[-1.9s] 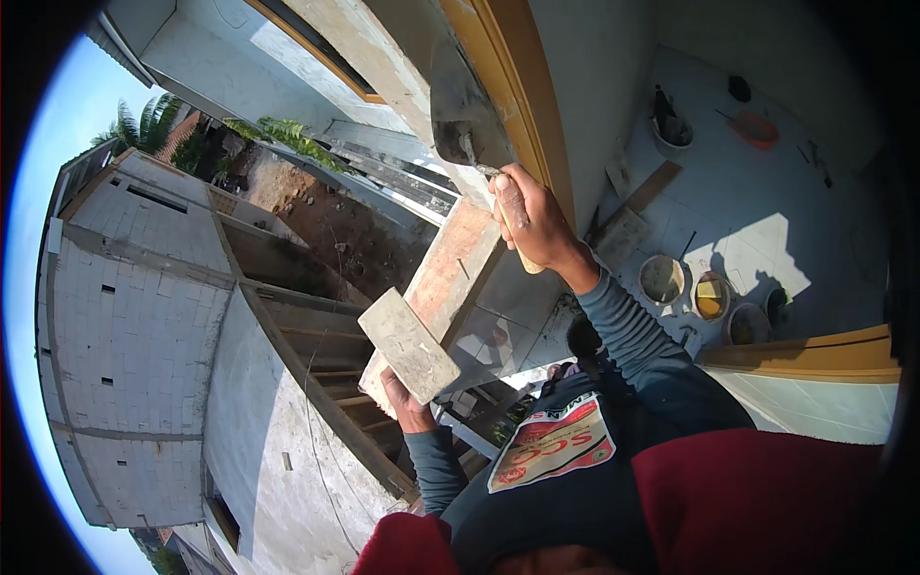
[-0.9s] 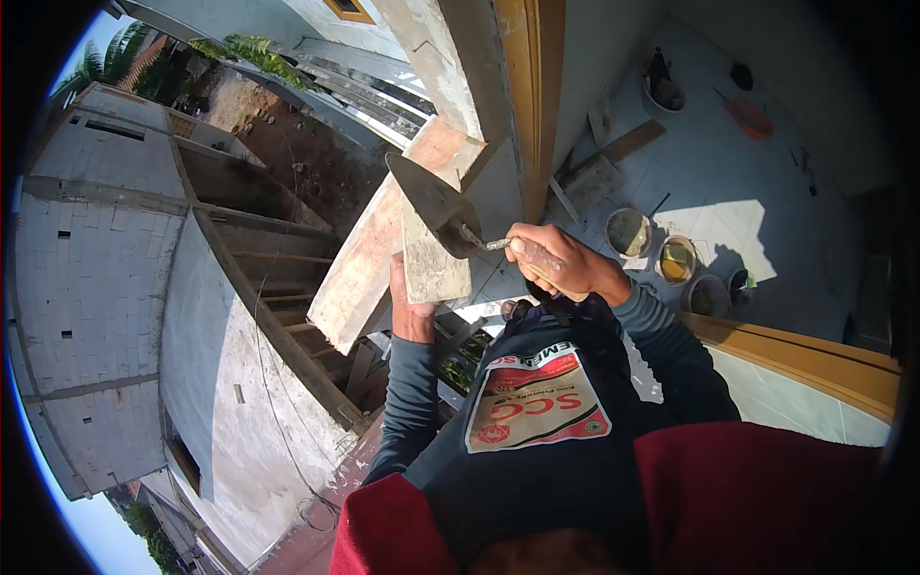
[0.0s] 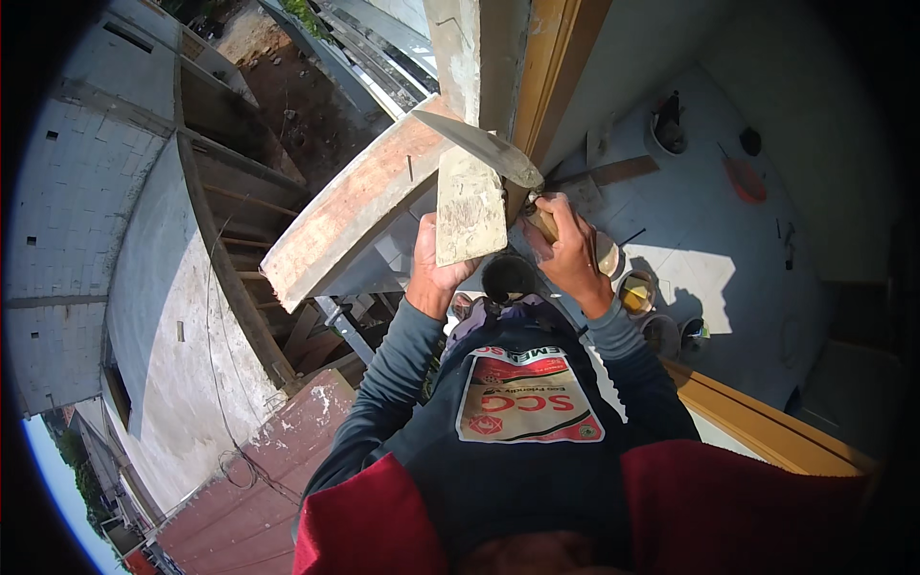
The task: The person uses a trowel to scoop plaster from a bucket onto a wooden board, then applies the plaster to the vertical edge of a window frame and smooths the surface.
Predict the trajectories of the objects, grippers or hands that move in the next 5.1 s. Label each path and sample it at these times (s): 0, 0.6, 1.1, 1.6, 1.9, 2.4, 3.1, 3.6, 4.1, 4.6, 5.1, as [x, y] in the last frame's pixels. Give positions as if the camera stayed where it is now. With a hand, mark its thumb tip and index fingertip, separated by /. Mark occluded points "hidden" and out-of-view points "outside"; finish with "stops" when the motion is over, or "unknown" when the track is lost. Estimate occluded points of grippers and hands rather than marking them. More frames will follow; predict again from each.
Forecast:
pointed metal trowel with wooden handle: [523, 181] [595, 231] [558, 166] [451, 156] [462, 202] [474, 180] [475, 192] [461, 176] [472, 174] [425, 63] [469, 234]
rectangular wooden plastering float: [470, 204] [448, 192] [433, 266] [336, 234] [321, 224] [323, 238] [325, 236] [330, 237] [336, 238] [351, 217] [373, 182]
left hand: [447, 208]/[475, 183] [435, 204]/[457, 178] [409, 278]/[424, 243] [311, 245]/[331, 221] [302, 238]/[321, 215] [297, 246]/[321, 225] [303, 244]/[323, 223] [306, 244]/[325, 223] [312, 247]/[332, 223] [331, 225]/[350, 202] [354, 180]/[389, 160]
right hand: [533, 226]/[545, 206] [631, 256]/[635, 241] [551, 213]/[558, 198] [466, 189]/[445, 189] [484, 237]/[464, 232] [486, 199]/[467, 204] [496, 213]/[473, 216] [499, 200]/[460, 208] [493, 190]/[469, 198] [492, 93]/[420, 112] [516, 238]/[521, 267]

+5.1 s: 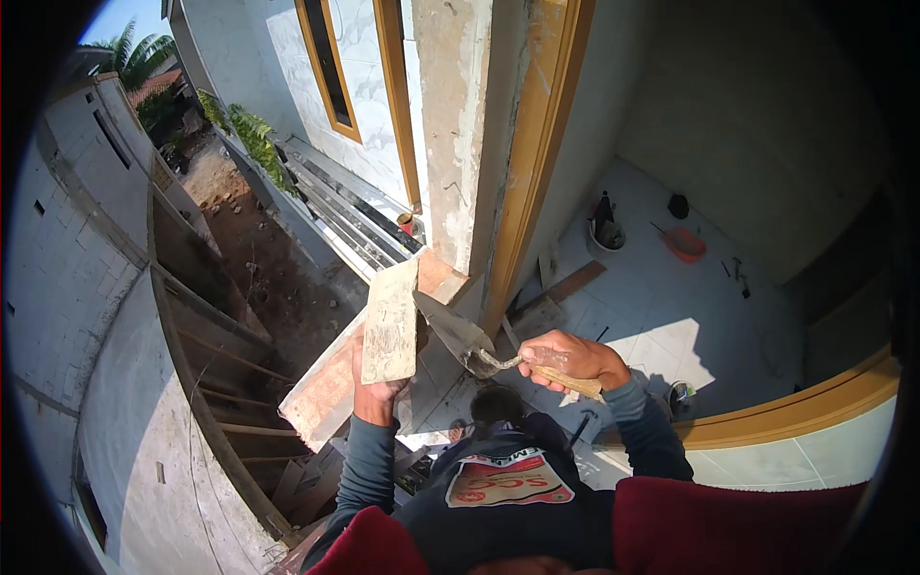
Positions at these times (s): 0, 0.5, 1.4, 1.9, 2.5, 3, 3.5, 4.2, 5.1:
pointed metal trowel with wooden handle: [486, 355] [554, 332] [514, 379] [413, 343] [402, 377] [405, 376] [422, 360] [479, 353] [414, 366]
rectangular wooden plastering float: [390, 322] [378, 418] [480, 449] [434, 485] [424, 468] [422, 469] [422, 462] [398, 435] [412, 461]
left hand: [371, 321]/[402, 301] [364, 441]/[366, 406] [463, 472]/[450, 433] [430, 501]/[409, 476] [420, 484]/[393, 463] [417, 486]/[391, 465] [416, 479]/[394, 459] [404, 444]/[366, 443] [416, 468]/[379, 469]
right hand: [528, 349]/[533, 373] [580, 374]/[579, 364] [552, 373]/[543, 363] [449, 357]/[438, 344] [433, 382]/[420, 370] [432, 388]/[422, 375] [449, 377]/[438, 364] [520, 371]/[509, 354] [443, 375]/[434, 363]

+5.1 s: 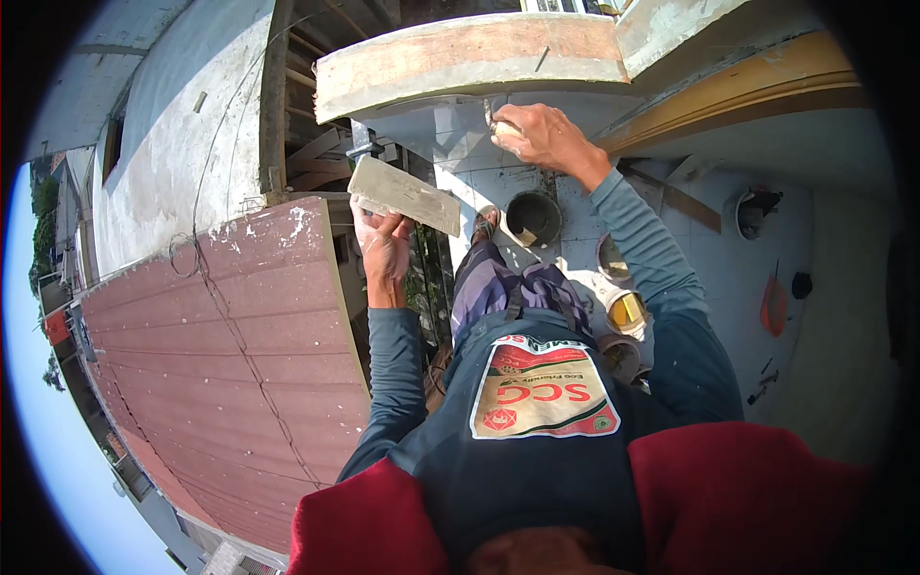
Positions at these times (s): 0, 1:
pointed metal trowel with wooden handle: [486, 109] [645, 252]
rectangular wooden plastering float: [404, 196] [499, 95]
left hand: [401, 205]/[368, 181] [511, 119]/[486, 94]
right hand: [506, 140]/[508, 123] [637, 290]/[643, 278]

